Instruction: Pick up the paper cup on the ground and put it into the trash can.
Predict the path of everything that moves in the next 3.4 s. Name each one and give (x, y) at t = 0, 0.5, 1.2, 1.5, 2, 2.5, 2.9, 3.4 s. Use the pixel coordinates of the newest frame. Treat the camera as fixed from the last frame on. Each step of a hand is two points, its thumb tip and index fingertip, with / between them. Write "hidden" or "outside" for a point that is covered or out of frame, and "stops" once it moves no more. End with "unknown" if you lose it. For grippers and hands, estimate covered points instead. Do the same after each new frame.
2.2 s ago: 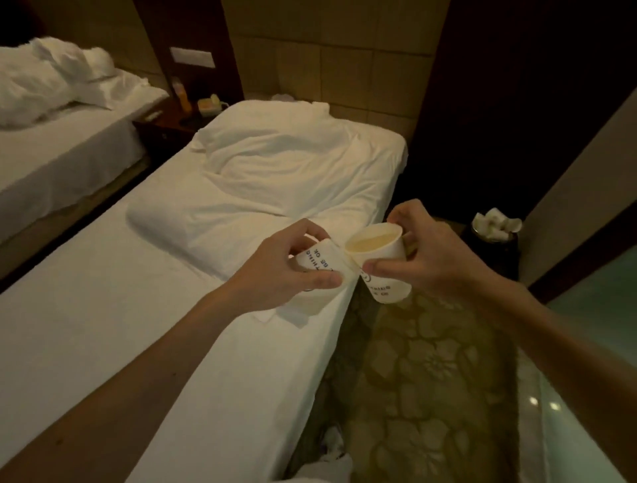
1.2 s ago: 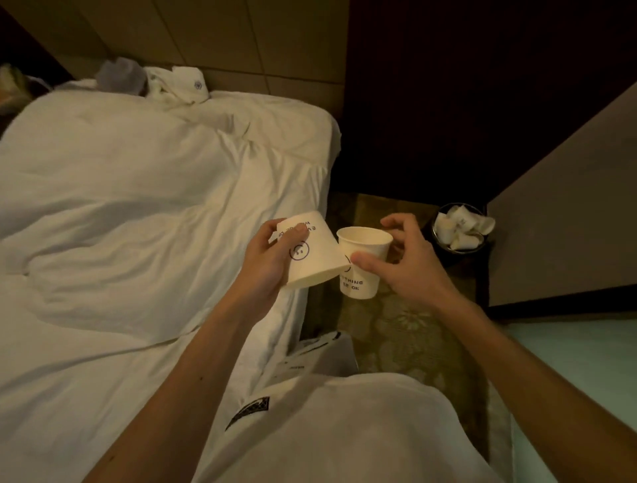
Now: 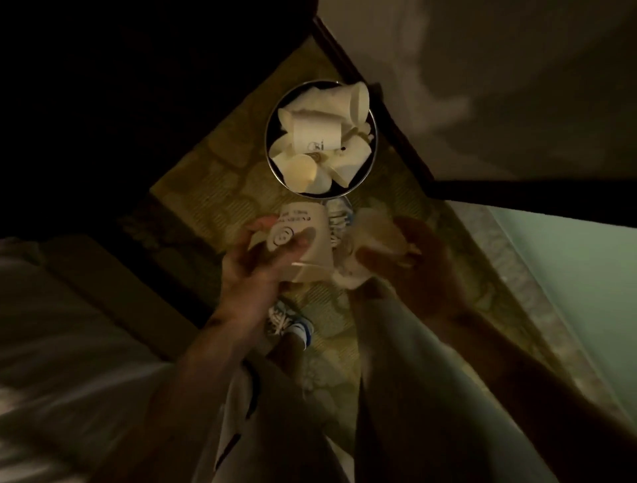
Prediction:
white smiley-face paper cup: (301, 240) (284, 158) (282, 152) (303, 149) (347, 200) (360, 174) (356, 168) (353, 159)
white smiley-face paper cup: (368, 246) (354, 132) stops
left hand: (308, 236)/(283, 218) (290, 146)/(268, 140) (281, 142)/(265, 136) (316, 153)/(280, 132) (350, 191)/(328, 185) (367, 184)/(354, 171) (353, 169)/(346, 165) (340, 160)/(324, 159)
right hand: (354, 253)/(378, 219) (361, 131)/(368, 136) (355, 118)/(359, 141) (370, 123)/(370, 134) (356, 186)/(357, 195) (366, 161)/(380, 161) (356, 149)/(360, 152) (378, 122)/(374, 139)

